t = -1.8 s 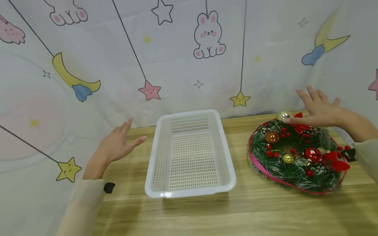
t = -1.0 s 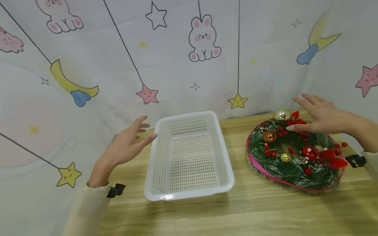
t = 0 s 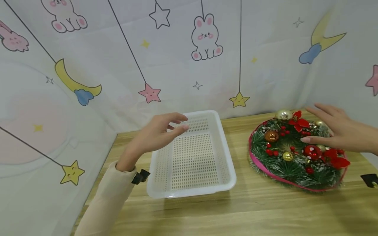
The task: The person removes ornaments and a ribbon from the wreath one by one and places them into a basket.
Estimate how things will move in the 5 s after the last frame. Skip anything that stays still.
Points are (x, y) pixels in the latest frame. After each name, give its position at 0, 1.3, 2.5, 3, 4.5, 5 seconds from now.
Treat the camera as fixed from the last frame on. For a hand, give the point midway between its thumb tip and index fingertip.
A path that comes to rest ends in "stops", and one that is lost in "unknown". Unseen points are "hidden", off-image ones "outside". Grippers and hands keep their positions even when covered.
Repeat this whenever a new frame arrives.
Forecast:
left hand: (186, 126) (229, 129) (268, 132) (284, 136) (312, 149) (312, 153)
right hand: (299, 123) (316, 151) (313, 167) (312, 169) stops

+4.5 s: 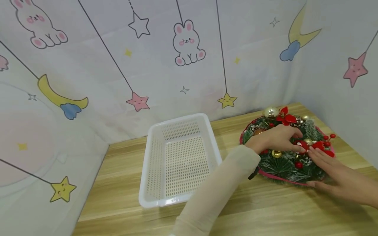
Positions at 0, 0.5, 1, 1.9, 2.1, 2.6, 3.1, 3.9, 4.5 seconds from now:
red ball ornament with white dots: (301, 147) (302, 147) (302, 148) (308, 153) (306, 153) (306, 155) (283, 150) (240, 136) (216, 125)
left hand: (298, 143) (299, 148) (302, 148) (307, 155) (305, 156) (304, 158) (282, 152) (240, 137) (213, 127)

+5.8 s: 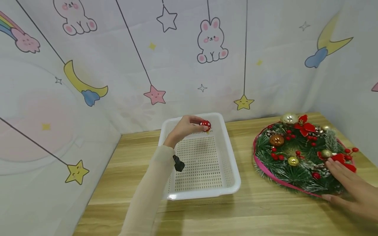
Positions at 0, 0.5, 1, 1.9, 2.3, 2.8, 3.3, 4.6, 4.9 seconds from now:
red ball ornament with white dots: (205, 126) (202, 131) (201, 134) stops
left hand: (203, 125) (201, 131) (199, 134) (198, 135) (198, 133) (201, 130) (208, 124) (250, 127) (260, 130)

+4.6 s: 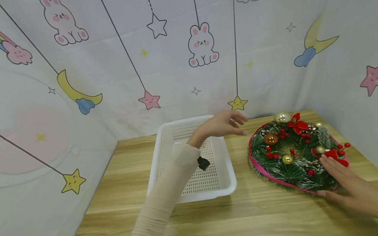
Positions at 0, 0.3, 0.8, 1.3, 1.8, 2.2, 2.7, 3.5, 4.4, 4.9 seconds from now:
small shiny gold ball ornament: (287, 159) (287, 159) (287, 159) (287, 159) (287, 159) (287, 159) (287, 161) (290, 158) (291, 146) (289, 142)
left hand: (243, 127) (252, 130) (268, 135) (278, 141) (285, 147) (286, 152) (285, 161) (288, 157) (289, 144) (287, 141)

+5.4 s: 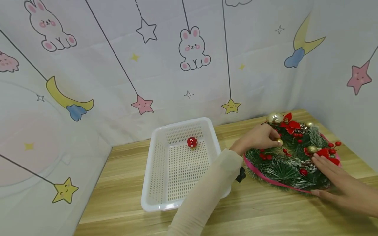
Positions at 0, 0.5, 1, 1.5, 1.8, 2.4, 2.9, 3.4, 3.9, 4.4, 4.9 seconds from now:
small shiny gold ball ornament: (279, 143) (276, 144) (272, 139) (269, 135) (263, 133) (243, 129) (223, 130) (209, 132) (200, 135) (198, 139) (196, 147)
left hand: (277, 142) (275, 144) (270, 139) (265, 134) (259, 132) (240, 129) (221, 130) (207, 132) (199, 134) (195, 139) (194, 147)

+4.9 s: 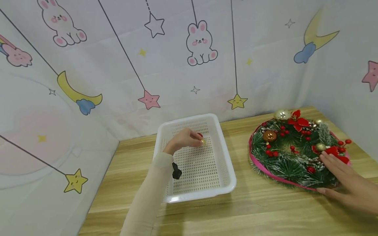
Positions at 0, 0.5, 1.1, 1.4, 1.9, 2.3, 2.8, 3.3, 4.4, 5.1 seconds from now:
left hand: (199, 142) (200, 147) (201, 144) (203, 137) (213, 129) (222, 126) (237, 121) (248, 119) (267, 126) (271, 135)
right hand: (312, 170) (313, 171) (313, 171) (313, 171) (311, 167) (297, 165) stops

